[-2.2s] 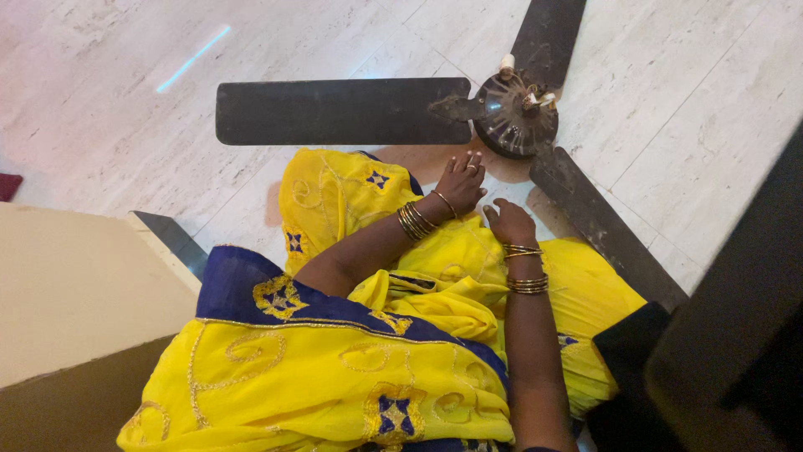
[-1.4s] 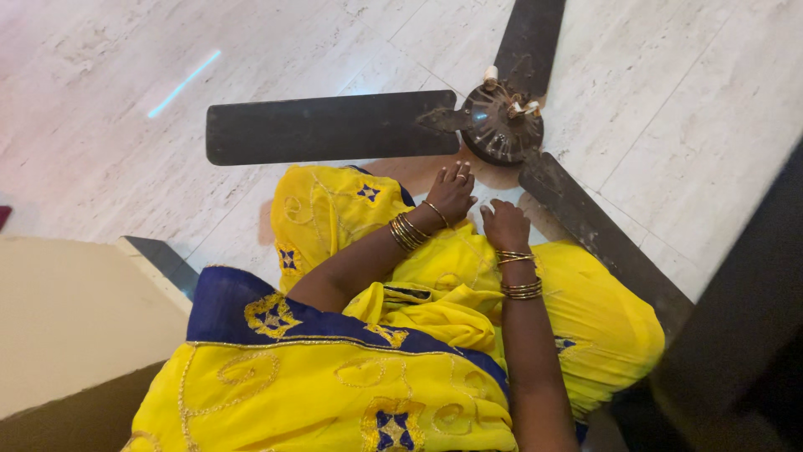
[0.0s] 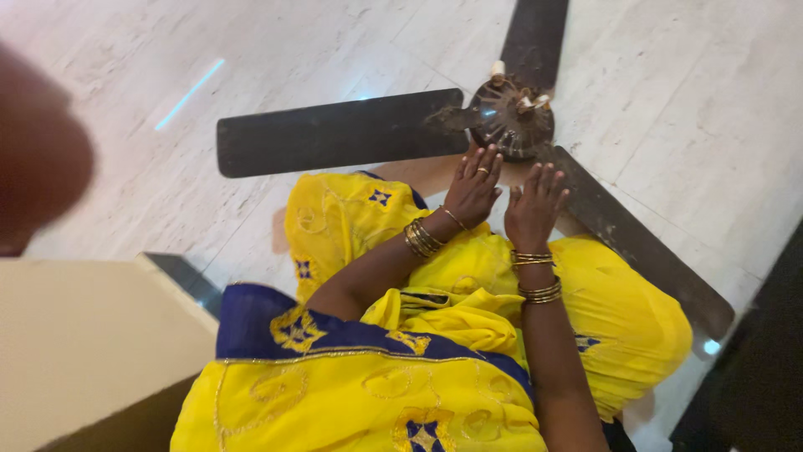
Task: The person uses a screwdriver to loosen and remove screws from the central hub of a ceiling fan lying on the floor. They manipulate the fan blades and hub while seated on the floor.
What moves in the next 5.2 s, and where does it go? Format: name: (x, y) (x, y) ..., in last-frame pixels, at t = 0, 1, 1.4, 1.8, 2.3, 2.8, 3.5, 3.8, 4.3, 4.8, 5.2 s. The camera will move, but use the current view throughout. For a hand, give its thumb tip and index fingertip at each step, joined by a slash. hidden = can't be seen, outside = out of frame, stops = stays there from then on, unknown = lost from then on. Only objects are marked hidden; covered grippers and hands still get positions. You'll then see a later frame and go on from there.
black-handled screwdriver: hidden hidden hidden hidden hidden (487, 187) (581, 121) (581, 117) (583, 118) (586, 117) (589, 113)
left hand: (501, 191)/(501, 155) (497, 198)/(499, 174) (499, 199)/(499, 173) (517, 156)/(514, 119) (470, 239)/(467, 236) (471, 244)/(463, 244) (476, 166)/(477, 148) (476, 167)/(474, 150) (476, 170)/(475, 154) stops
right hand: (515, 187)/(540, 164) (509, 185)/(521, 172) (513, 184)/(524, 171) (532, 152)/(559, 128) (502, 219)/(515, 210) (486, 210)/(496, 206) (587, 117)/(597, 114) (589, 105)/(599, 105) (589, 112)/(599, 110) (593, 108)/(604, 109) (593, 100)/(605, 104)

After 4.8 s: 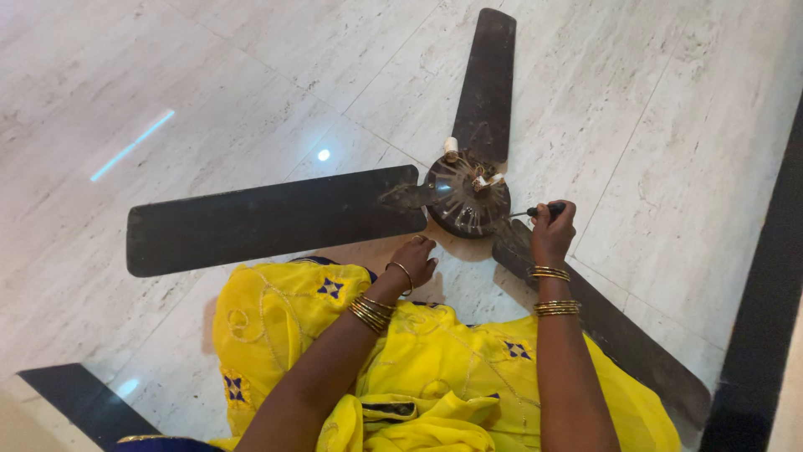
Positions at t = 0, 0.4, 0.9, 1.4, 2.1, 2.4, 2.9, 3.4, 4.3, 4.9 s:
left hand: (435, 261)/(434, 245) (437, 262)/(436, 246) (438, 260)/(437, 245) (444, 258)/(455, 226) stops

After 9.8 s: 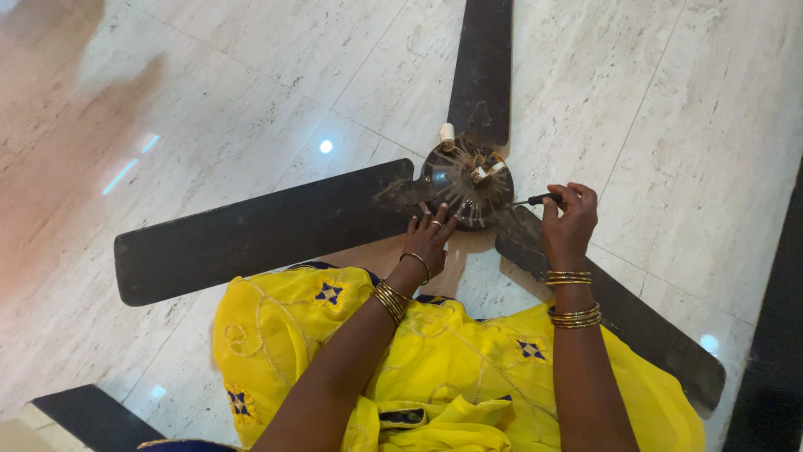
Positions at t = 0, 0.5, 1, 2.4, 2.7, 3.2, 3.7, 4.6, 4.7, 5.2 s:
black-handled screwdriver: (537, 200) (536, 202) (563, 202) (545, 198) (543, 199) stops
right hand: (550, 200)/(551, 188) (546, 201)/(552, 189) (585, 195)/(595, 183) (555, 192)/(561, 188) (552, 194)/(558, 189) (554, 197)/(558, 187) (558, 201)/(552, 187) (557, 202)/(553, 194) (557, 203)/(552, 189) (545, 204)/(551, 200)

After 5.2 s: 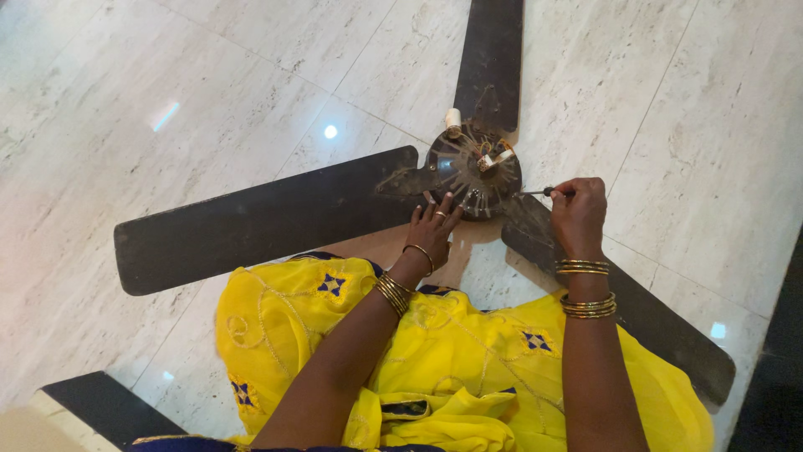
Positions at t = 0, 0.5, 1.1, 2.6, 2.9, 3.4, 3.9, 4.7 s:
black-handled screwdriver: (548, 191) (575, 186) hidden (531, 277) (526, 277) (540, 200) (536, 209) (533, 211)
right hand: (555, 194)/(561, 190) (601, 183)/(614, 171) (510, 196)/(524, 193) (483, 263)/(483, 259) (483, 264)/(481, 257) (551, 204)/(553, 193) (544, 216)/(541, 206) (547, 217)/(536, 205)

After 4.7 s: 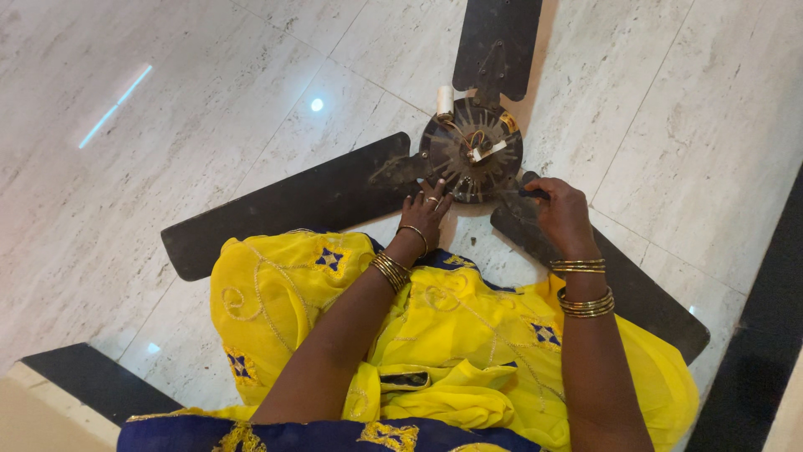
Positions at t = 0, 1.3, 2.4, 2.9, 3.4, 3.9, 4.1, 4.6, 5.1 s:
black-handled screwdriver: (527, 192) (524, 209) (525, 205) (524, 204) (519, 209) (535, 209) (536, 199) (531, 196) (552, 204)
right hand: (540, 199)/(530, 186) (528, 217)/(544, 215) (521, 210)/(541, 213) (527, 212)/(543, 212) (519, 214)/(535, 218) (535, 217)/(544, 211) (534, 211)/(550, 205) (514, 200)/(523, 198) (552, 213)/(559, 202)

